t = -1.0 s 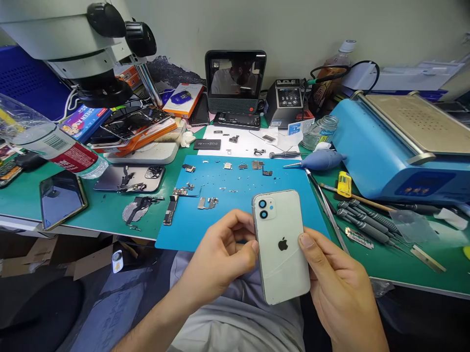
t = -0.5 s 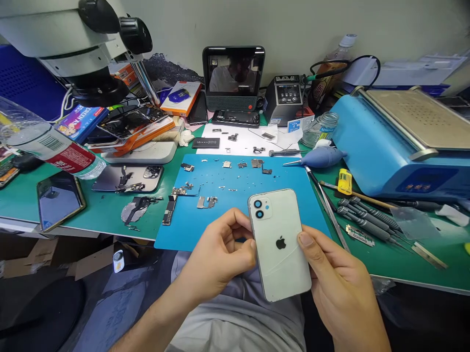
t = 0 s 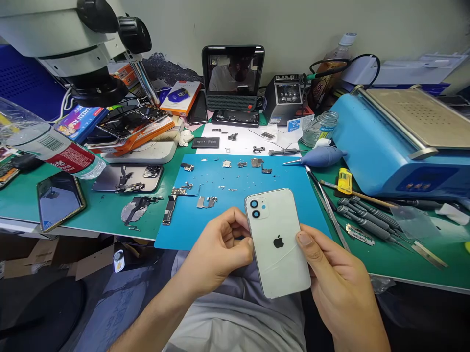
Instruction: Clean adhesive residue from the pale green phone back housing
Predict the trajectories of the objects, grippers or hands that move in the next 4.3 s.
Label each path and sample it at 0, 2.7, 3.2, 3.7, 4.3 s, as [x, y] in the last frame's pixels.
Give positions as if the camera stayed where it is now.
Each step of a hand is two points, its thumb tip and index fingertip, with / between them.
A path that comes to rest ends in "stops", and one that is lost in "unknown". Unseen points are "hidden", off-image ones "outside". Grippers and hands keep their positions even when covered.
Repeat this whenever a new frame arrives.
pale green phone back housing: [278, 243] [273, 271] [269, 275] [268, 278] [270, 283]
left hand: [265, 247]/[252, 235] [244, 232]/[246, 221] [235, 236]/[230, 221] [238, 241]/[229, 216] [241, 242]/[230, 215]
right hand: [295, 234]/[278, 221] [328, 292]/[267, 267] [320, 282]/[270, 267] [326, 274]/[263, 263] [329, 284]/[270, 272]

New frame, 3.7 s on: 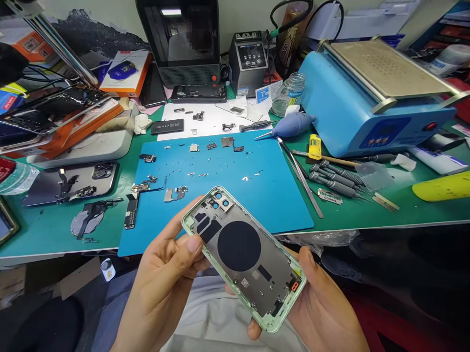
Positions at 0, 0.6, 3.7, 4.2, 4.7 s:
pale green phone back housing: [244, 258] [246, 263] [251, 269] [247, 273] [253, 251]
left hand: [205, 229]/[200, 203] [209, 229]/[201, 202] [228, 264]/[232, 235] [230, 265]/[239, 235] [240, 270]/[246, 234]
right hand: [299, 242]/[242, 243] [303, 250]/[249, 250] unknown

